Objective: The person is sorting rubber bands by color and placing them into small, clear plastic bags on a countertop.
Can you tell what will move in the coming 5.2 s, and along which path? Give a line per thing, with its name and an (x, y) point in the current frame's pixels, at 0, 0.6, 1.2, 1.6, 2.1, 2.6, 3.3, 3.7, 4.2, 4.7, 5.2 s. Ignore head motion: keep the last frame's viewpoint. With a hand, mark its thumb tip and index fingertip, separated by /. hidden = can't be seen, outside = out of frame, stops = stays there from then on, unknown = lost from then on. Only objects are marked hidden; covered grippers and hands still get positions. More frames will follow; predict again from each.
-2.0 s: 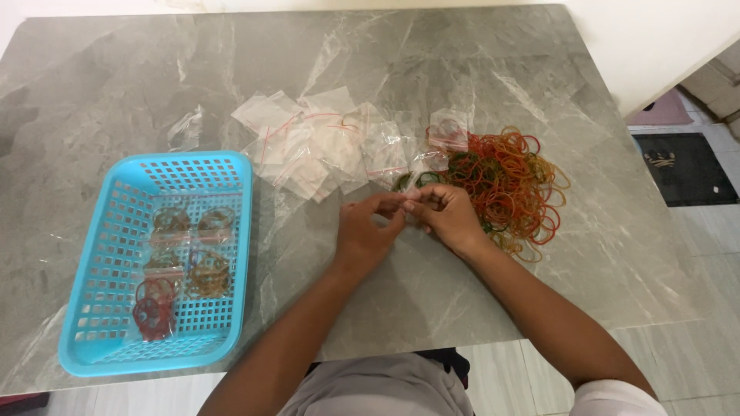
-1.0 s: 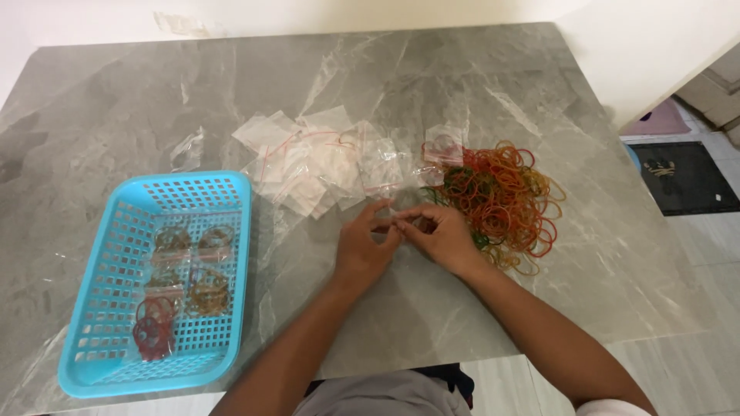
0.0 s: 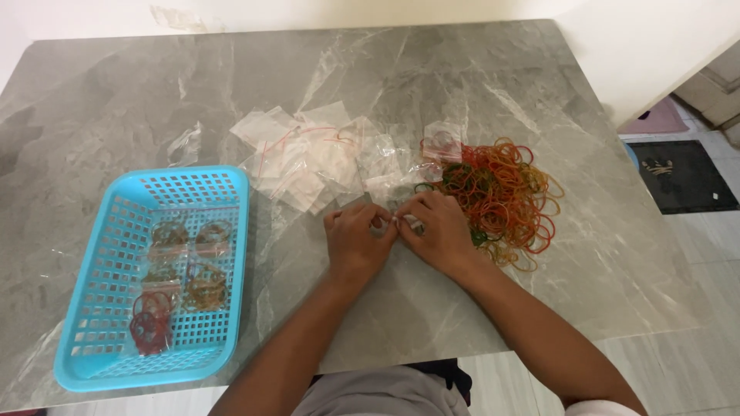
left hand: (396, 221)/(388, 224) (391, 231)/(385, 227) (390, 231)/(385, 223) (387, 228)/(381, 222) (390, 230)/(384, 217) (387, 229)/(386, 217) (408, 227)/(394, 207) (413, 235)/(407, 194) (416, 233)/(411, 194) (417, 240)/(408, 199) (419, 235)/(397, 202)
right hand: (400, 216)/(396, 217) (405, 216)/(403, 224) (404, 220)/(407, 215) (411, 217)/(406, 203) (416, 218)/(407, 200) (410, 221)/(401, 206) (422, 214)/(408, 197) (410, 216)/(408, 203) (407, 219)/(404, 208) (403, 224)/(401, 216) (413, 216)/(405, 206)

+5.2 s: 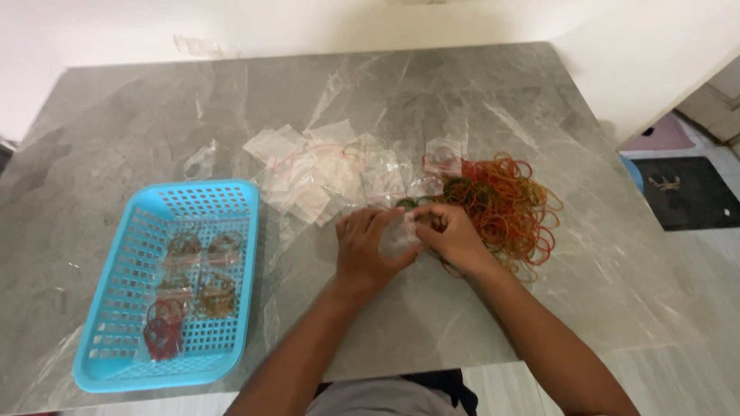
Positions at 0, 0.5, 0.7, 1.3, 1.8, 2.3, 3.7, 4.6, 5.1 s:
small clear zip bag: (398, 237) (389, 226) (387, 227) (383, 231) (383, 232) (408, 228) (410, 240) (398, 236) (389, 229)
red rubber band: hidden hidden hidden hidden hidden hidden hidden (432, 203) (421, 226)
left hand: (421, 245)/(400, 213) (400, 224)/(393, 206) (392, 221)/(399, 211) (376, 213)/(392, 213) (376, 212)/(397, 211) (399, 199)/(429, 209) (399, 207)/(436, 221) (382, 202)/(424, 210) (369, 195)/(414, 203)
right hand: (415, 227)/(408, 218) (426, 214)/(420, 203) (443, 198)/(443, 191) (477, 190)/(477, 186) (518, 206)/(517, 196) (496, 200)/(492, 190) (492, 191)/(492, 188) (438, 209)/(437, 196) (427, 229)/(422, 236)

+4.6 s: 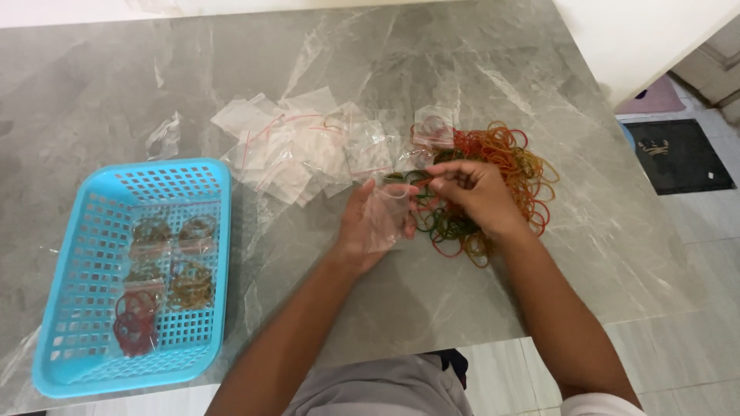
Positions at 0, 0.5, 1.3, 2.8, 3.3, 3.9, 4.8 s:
small clear zip bag: (386, 216) (376, 210) (392, 222) (414, 235) (417, 192) (405, 189) (411, 192)
red rubber band: (422, 180) (410, 206) (428, 222) hidden (422, 190) (414, 188) (405, 188)
left hand: (368, 180)/(414, 188) (353, 173)/(403, 181) (385, 183)/(426, 202) (419, 224)/(411, 258) (411, 205)/(419, 191) (406, 195)/(404, 196) (407, 193)/(401, 193)
right hand: (429, 187)/(427, 172) (418, 209)/(411, 217) (434, 230)/(428, 232) (427, 249)/(418, 262) (420, 189)/(407, 198) (424, 197)/(418, 184) (436, 179)/(432, 175)

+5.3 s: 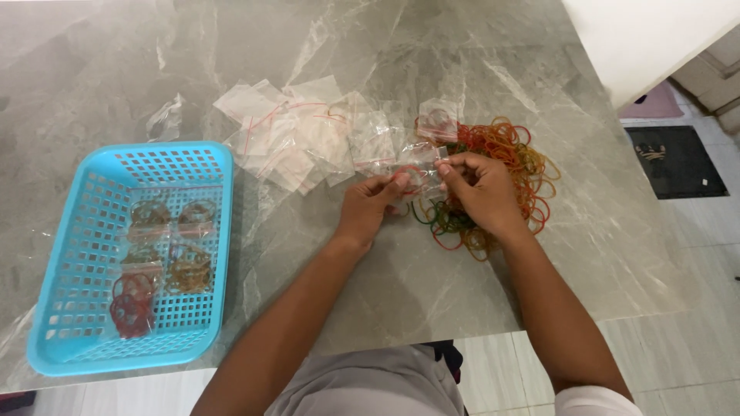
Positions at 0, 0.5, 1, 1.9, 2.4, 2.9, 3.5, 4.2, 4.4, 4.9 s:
small clear zip bag: (417, 177) (424, 180) (428, 177) (400, 228) (399, 213) (400, 213) (399, 213) (400, 214) (398, 212) (380, 202)
red rubber band: (407, 178) (412, 180) (417, 181) (392, 239) (391, 226) (392, 225) (391, 225) (393, 226) (390, 225) (379, 214)
left hand: (409, 177)/(407, 184) (408, 184)/(407, 191) (401, 190)/(401, 187) (405, 183)/(432, 216) (394, 176)/(431, 196) (394, 175)/(429, 195) (395, 176)/(430, 196) (396, 177)/(431, 197) (392, 175)/(429, 194) (355, 163)/(407, 167)
right hand: (443, 166)/(438, 163) (455, 159)/(448, 154) (463, 156)/(454, 155) (425, 207)/(417, 204) (468, 172)/(466, 168) (454, 172)/(455, 169) (473, 153)/(477, 145) (465, 164)/(469, 161) (472, 154)/(475, 156) (436, 178)/(435, 172)

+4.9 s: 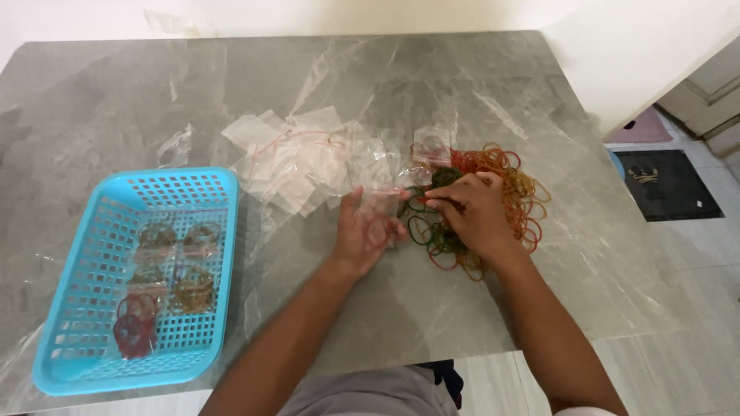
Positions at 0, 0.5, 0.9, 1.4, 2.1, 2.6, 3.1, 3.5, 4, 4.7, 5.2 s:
small clear zip bag: (378, 222) (383, 223) (384, 223) (385, 220) (383, 219) (379, 219) (391, 227) (396, 231) (407, 232) (418, 238) (413, 243)
red rubber band: (377, 233) (382, 235) (381, 235) (383, 235) (382, 235) (376, 233) (386, 241) (388, 245) (394, 245) hidden hidden
red rubber band: (423, 200) (413, 200) (414, 202) (425, 198) (427, 196) (412, 227) (417, 235) (446, 224) (425, 204) hidden hidden
left hand: (354, 185)/(403, 188) (354, 189)/(408, 192) (355, 189)/(411, 195) (354, 190)/(414, 197) (350, 188)/(411, 197) (344, 188)/(403, 194) (364, 197)/(420, 205) (387, 199)/(425, 214) (409, 205)/(423, 242) (417, 225)/(428, 235) (420, 228)/(429, 244)
right hand: (431, 199)/(430, 193) (421, 199)/(421, 194) (418, 199)/(419, 195) (436, 187)/(433, 181) (442, 187)/(436, 177) (415, 224)/(412, 229) (419, 240)/(419, 246) (451, 228)/(447, 237) (422, 204)/(420, 203) (438, 239)/(426, 252) (427, 241)/(409, 236)

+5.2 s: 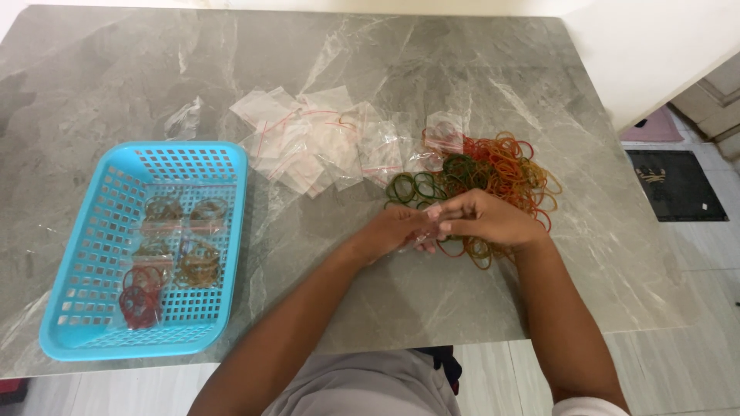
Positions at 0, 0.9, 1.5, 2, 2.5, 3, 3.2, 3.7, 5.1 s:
small clear zip bag: (424, 229) (410, 218) stops
red rubber band: hidden hidden hidden hidden hidden hidden hidden (446, 189) (434, 175)
left hand: (433, 214)/(440, 231) (409, 180)/(436, 206) (409, 181)/(438, 207) (411, 182)/(439, 205) (412, 182)/(440, 207) (412, 183)/(441, 206) (411, 183)/(441, 205) (394, 179)/(428, 190) (398, 180)/(431, 198)
right hand: (439, 227)/(421, 222) (481, 163)/(476, 154) (459, 201)/(456, 197) (474, 176)/(473, 175) (467, 190)/(460, 189) (456, 199)/(452, 196) (456, 197)/(457, 194) (449, 187)/(449, 187) (445, 180)/(442, 170)

